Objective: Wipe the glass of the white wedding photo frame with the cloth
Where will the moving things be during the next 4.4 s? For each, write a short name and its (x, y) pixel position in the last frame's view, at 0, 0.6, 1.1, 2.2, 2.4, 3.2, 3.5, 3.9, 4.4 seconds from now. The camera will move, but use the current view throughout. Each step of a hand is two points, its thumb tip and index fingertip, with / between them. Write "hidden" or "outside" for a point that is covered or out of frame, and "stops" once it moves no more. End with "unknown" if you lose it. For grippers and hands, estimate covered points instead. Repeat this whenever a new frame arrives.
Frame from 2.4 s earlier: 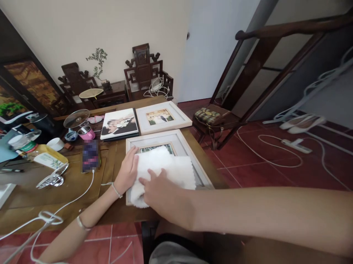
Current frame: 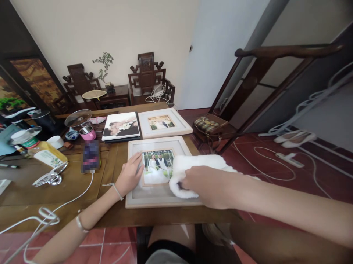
white fluffy cloth: (196, 172) (182, 143) (179, 182) (173, 175) (165, 184) (172, 145) (176, 167) (171, 166) (167, 151)
right hand: (204, 191)/(196, 195) (187, 156)/(168, 153) (192, 204)/(177, 210) (184, 194)/(164, 197) (182, 203)/(158, 204) (179, 157)/(162, 156) (184, 182)/(163, 180) (178, 182)/(155, 176) (175, 169)/(154, 162)

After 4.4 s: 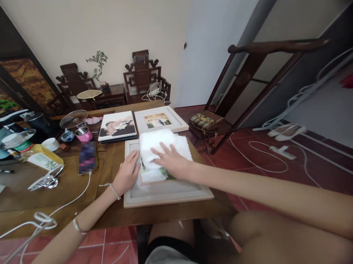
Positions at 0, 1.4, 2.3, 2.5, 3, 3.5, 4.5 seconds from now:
white fluffy cloth: (163, 149) (163, 176) (158, 170) (166, 179) (166, 134) (153, 140) (183, 165)
right hand: (171, 167)/(151, 161) (177, 196)/(151, 199) (164, 197)/(143, 193) (180, 212)/(156, 204) (179, 138)/(161, 134) (157, 152)/(144, 153) (185, 177)/(174, 179)

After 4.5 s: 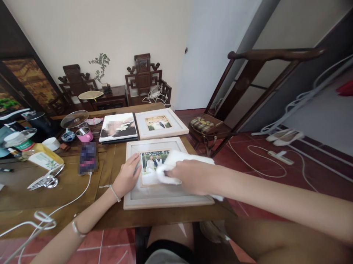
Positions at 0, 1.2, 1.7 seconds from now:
white fluffy cloth: (184, 167) (162, 161) (173, 146)
right hand: (186, 179)/(175, 181) (177, 170)/(154, 169) (172, 158)/(161, 158)

